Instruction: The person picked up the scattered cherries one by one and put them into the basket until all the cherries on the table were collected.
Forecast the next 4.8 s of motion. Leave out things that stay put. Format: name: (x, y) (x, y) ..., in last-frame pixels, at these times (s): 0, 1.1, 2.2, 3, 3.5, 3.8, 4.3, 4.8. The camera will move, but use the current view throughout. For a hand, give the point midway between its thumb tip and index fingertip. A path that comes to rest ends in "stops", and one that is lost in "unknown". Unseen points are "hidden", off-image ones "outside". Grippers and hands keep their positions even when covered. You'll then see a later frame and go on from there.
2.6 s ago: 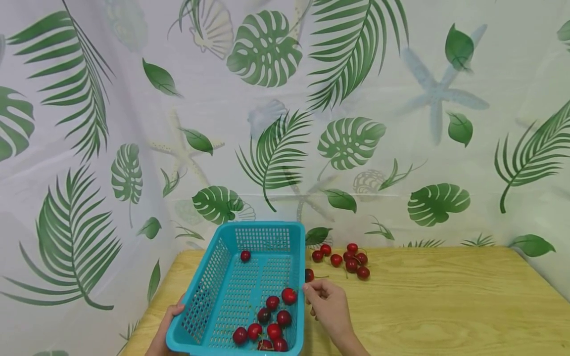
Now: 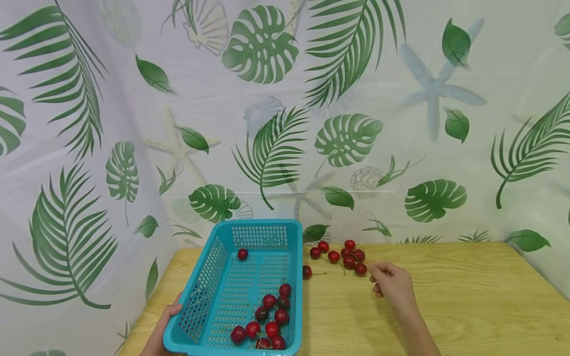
bright red cherry: (350, 244) (350, 244) (358, 246) (350, 240) (328, 243) (303, 260) (289, 277) (285, 289)
right hand: (370, 259) (368, 239) (367, 240) (361, 233) (340, 236) (318, 249) (300, 258) (296, 258)

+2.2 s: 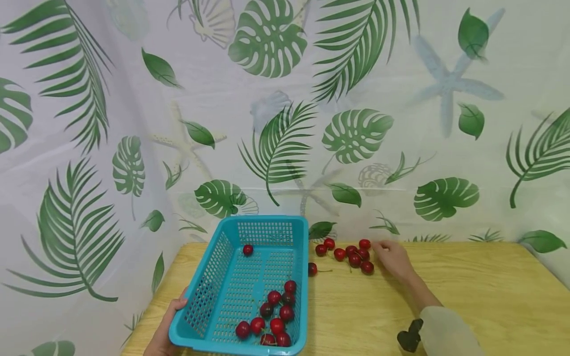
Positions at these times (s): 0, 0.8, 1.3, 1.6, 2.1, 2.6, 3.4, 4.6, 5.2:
bright red cherry: (364, 244) (357, 239) (334, 241) (309, 257) (294, 274) (290, 286) stops
right hand: (374, 239) (367, 231) (346, 234) (324, 247) (305, 255) (302, 256) (304, 256) (364, 245) (378, 248)

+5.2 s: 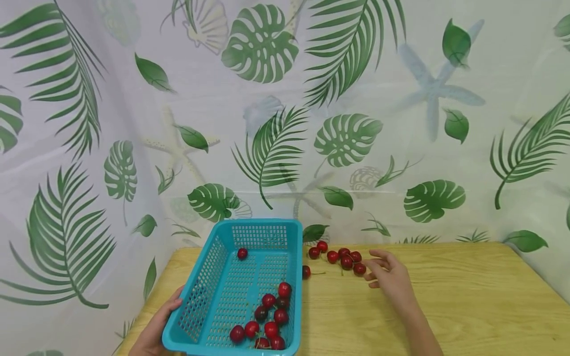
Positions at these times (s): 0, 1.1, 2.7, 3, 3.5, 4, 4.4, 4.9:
dark red cherry: (346, 262) (346, 262) (349, 267) (341, 261) (313, 266) (266, 293) (268, 317) (269, 316)
right hand: (370, 249) (372, 254) (360, 251) (353, 248) (320, 247) (276, 272) (272, 292) (273, 291)

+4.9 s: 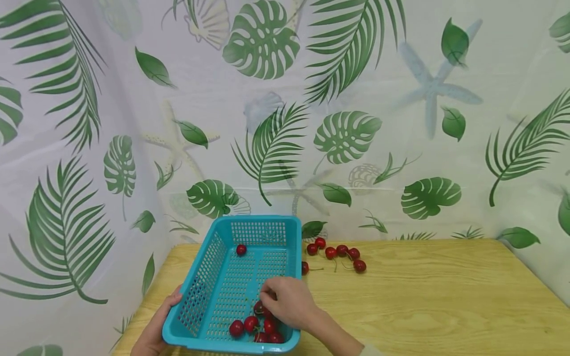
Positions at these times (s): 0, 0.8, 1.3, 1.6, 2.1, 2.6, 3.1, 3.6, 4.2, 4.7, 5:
dark red cherry: (360, 266) (360, 266) (360, 266) (360, 266) (360, 266) (360, 266) (360, 266) (360, 266) (356, 264) (353, 261) (343, 263)
right hand: (272, 286) (273, 284) (273, 279) (289, 262) (351, 246) (380, 254) (373, 261) (367, 260) (345, 257) (344, 265) (343, 264)

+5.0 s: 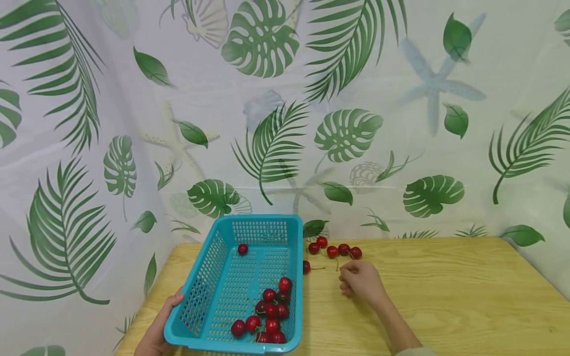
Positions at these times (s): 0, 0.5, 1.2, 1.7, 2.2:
bright red cherry: (285, 284) (285, 284) (278, 271) (274, 262) (226, 277)
dark red cherry: (345, 262) (315, 267) (274, 280) (241, 263) (241, 263)
right hand: (345, 263) (317, 252) (288, 264) stops

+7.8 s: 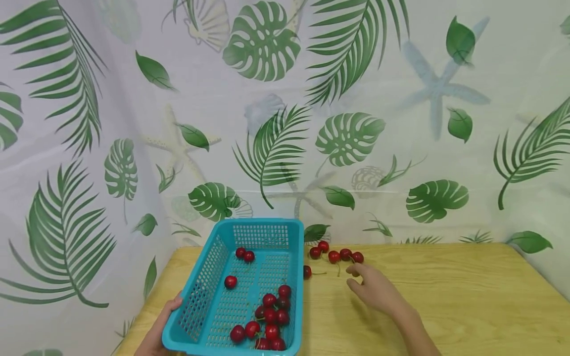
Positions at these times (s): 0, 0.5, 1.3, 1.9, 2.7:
bright red cherry: (334, 256) (334, 256) (333, 262) (329, 248) (293, 252)
right hand: (350, 269) (347, 270) (353, 268) (344, 255) (317, 258)

